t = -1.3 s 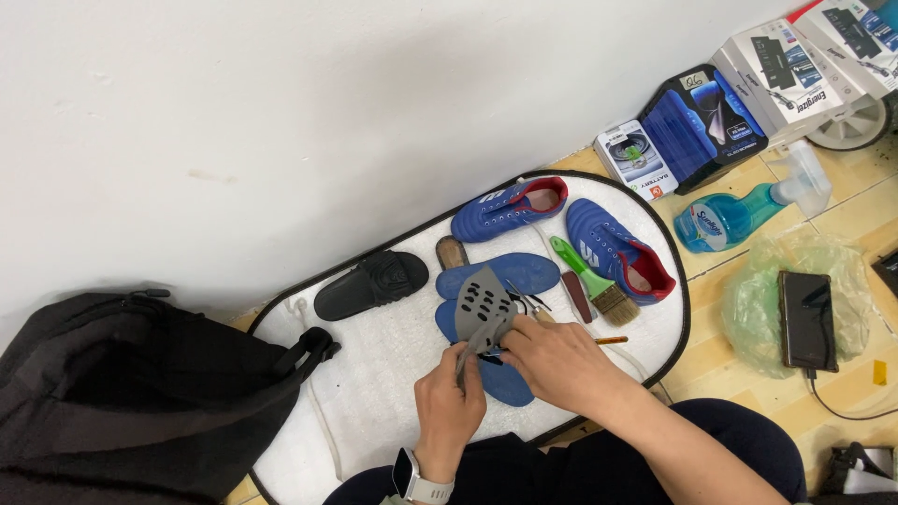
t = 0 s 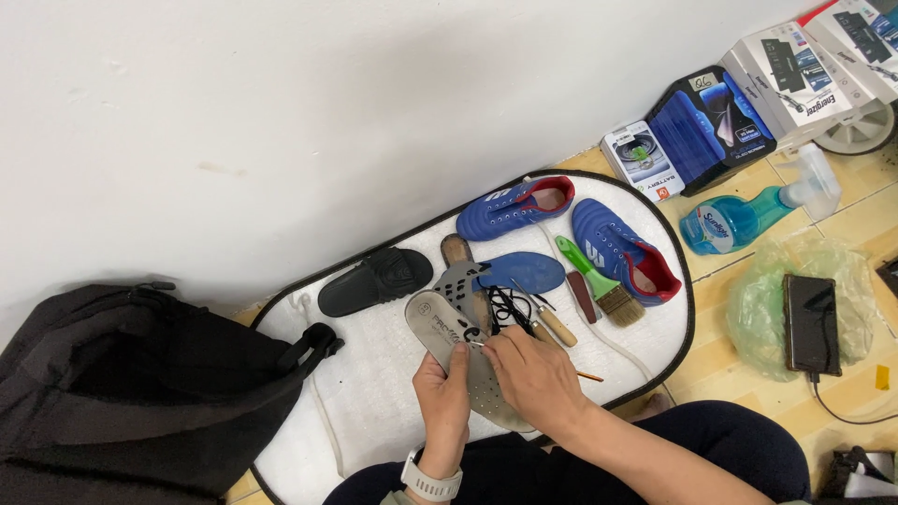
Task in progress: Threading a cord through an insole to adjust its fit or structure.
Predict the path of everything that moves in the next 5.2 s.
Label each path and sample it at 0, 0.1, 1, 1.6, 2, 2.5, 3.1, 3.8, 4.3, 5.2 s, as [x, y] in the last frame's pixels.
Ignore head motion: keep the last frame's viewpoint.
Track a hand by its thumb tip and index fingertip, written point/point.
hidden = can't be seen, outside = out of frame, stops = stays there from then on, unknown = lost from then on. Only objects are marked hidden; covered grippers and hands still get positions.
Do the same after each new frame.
gray insole with perforated flap and black cord: [466, 346] [465, 347] [465, 346] [469, 347] [469, 350] [467, 346] [462, 343] [467, 343] [464, 313] [500, 388]
small thin metal tool: [478, 344] [477, 342] [479, 346] [480, 343] [485, 336] [482, 340] [480, 339] [479, 345] [540, 359] hidden
left hand: [461, 345]/[466, 337] [460, 346]/[464, 337] [462, 346]/[466, 345] [462, 346]/[468, 343] [461, 344]/[465, 337] [460, 343]/[464, 334] [459, 345]/[461, 339] [462, 346]/[466, 343] [453, 357]/[458, 340] [478, 382]/[486, 384]
right hand: [487, 348]/[493, 347] [488, 348]/[492, 343] [486, 350]/[492, 351] [489, 348]/[489, 356] [495, 344]/[497, 343] [490, 347]/[495, 342] [487, 349]/[494, 341] [487, 351]/[495, 349] [516, 377]/[523, 368] [518, 380]/[501, 317]

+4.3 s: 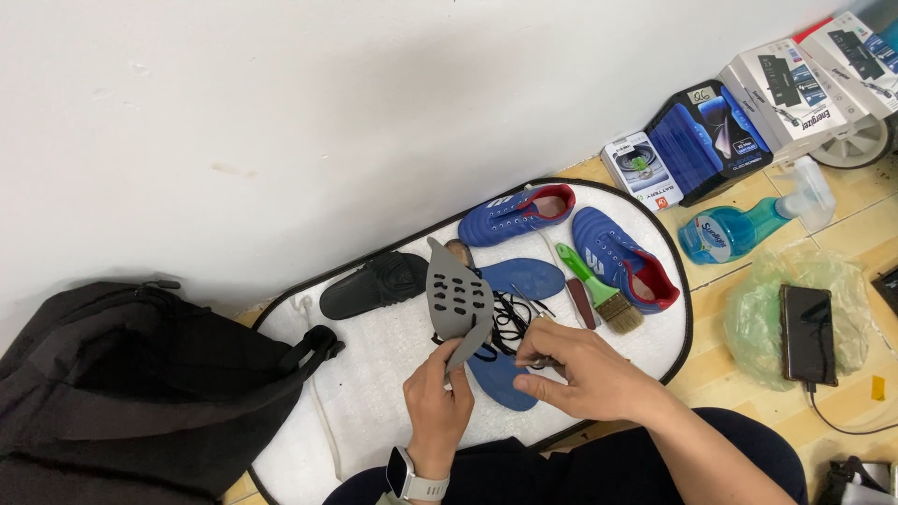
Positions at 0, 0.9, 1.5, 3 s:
gray insole with perforated flap and black cord: [464, 316] [500, 390] [481, 350] [472, 357]
small thin metal tool: [539, 362] hidden hidden [482, 351]
left hand: [452, 360]/[458, 342] [478, 384]/[486, 385] [476, 357]/[477, 351] [469, 350]/[472, 340]
right hand: [515, 379]/[522, 371] [518, 381]/[501, 320] [568, 292]/[570, 283] [490, 360]/[499, 363]

